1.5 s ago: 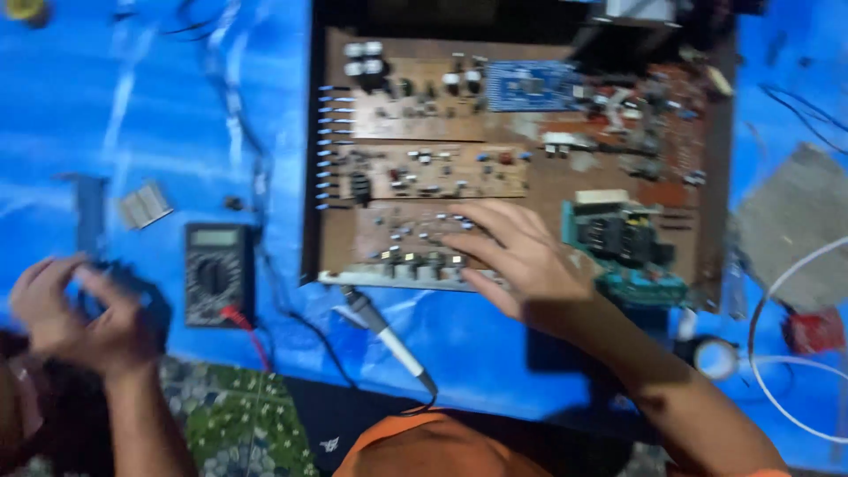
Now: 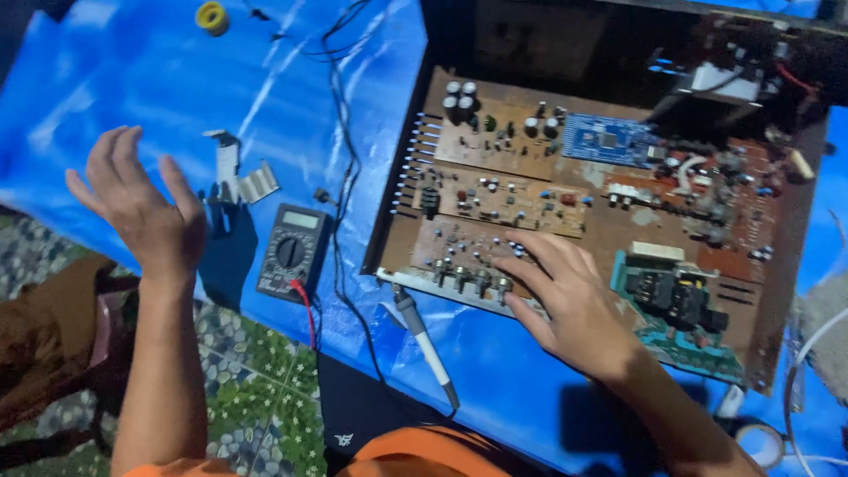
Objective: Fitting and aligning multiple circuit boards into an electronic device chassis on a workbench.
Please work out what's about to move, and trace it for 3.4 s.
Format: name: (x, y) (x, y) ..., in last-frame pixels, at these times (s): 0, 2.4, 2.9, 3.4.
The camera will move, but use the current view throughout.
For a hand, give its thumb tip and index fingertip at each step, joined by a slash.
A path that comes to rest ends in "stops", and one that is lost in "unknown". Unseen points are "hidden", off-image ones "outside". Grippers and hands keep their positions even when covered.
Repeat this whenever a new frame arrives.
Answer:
small red circuit board: outside outside outside (790, 382)
right hand: (507, 298)/(498, 261) outside outside (822, 401)/(847, 364)

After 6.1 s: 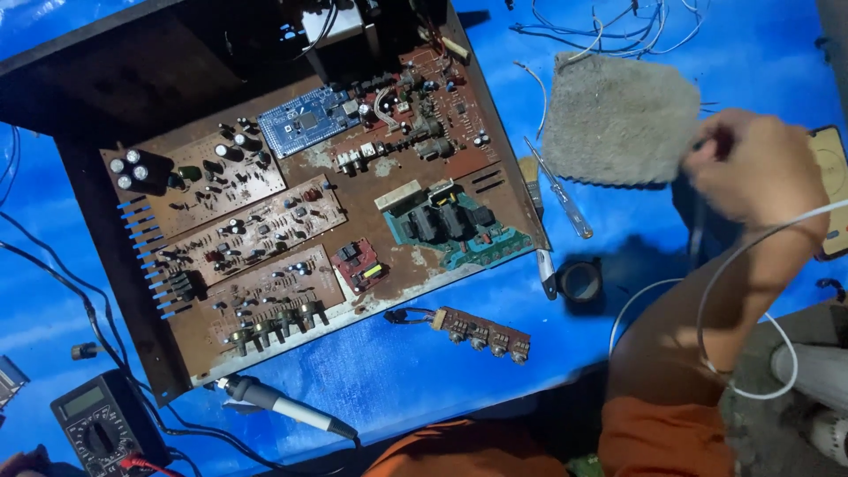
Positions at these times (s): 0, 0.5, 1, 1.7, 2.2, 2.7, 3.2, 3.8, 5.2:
long translucent grey strip: (697, 219) (723, 182) outside outside stops
right hand: (713, 157)/(710, 146) (819, 98)/(838, 64) (675, 48)/(654, 47) (153, 257)/(75, 178) (428, 269)/(400, 193) (466, 256)/(445, 172) (392, 285)/(374, 254) (377, 292)/(363, 274) (373, 259)/(344, 200)

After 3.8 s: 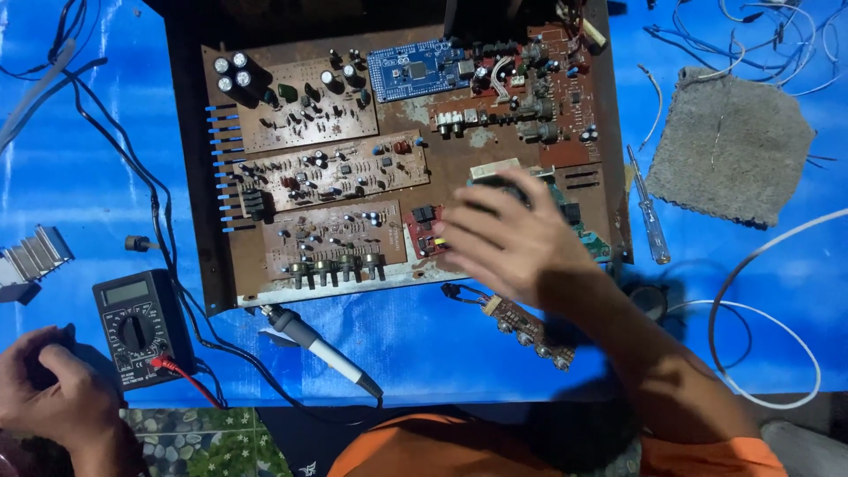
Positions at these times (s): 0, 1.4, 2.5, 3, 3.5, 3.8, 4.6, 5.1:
right hand: (453, 250)/(445, 228) (470, 214)/(464, 146) (462, 143)/(441, 89) (495, 129)/(470, 101) (478, 106)/(458, 75) (446, 85)/(416, 32) (433, 93)/(411, 48) (368, 121)/(338, 35)

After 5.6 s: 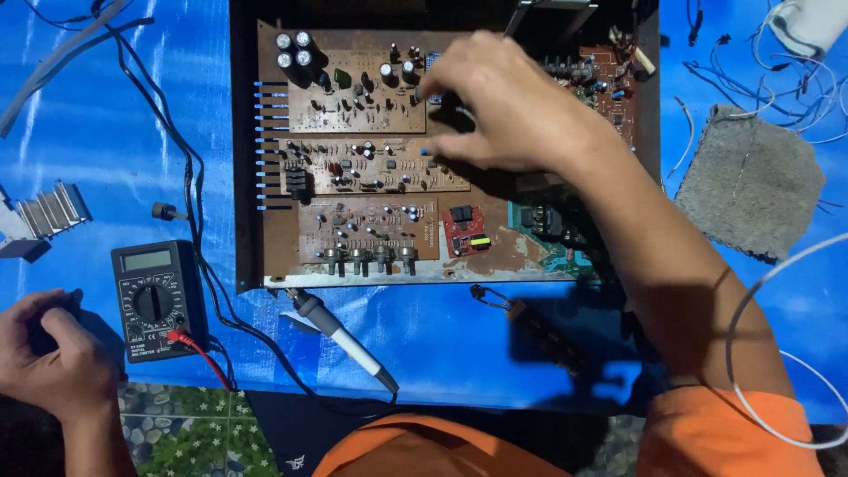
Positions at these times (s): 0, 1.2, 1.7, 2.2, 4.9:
green circuit board with black components: (546, 227) (560, 229) (565, 228) (564, 230) (548, 208)
left hand: (49, 314)/(56, 296) (51, 317)/(61, 297) (54, 317)/(68, 299) (56, 316)/(66, 298) (16, 318)/(23, 294)
right hand: (435, 145)/(434, 96) (533, 200)/(530, 173) (569, 230)/(561, 167) (583, 288)/(589, 173) unknown

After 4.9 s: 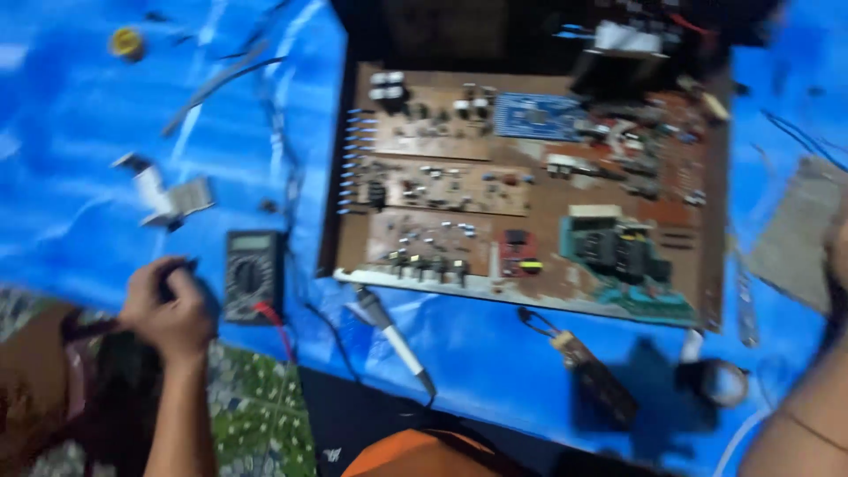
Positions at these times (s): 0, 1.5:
left hand: (173, 276)/(181, 259) (155, 193)/(126, 171)

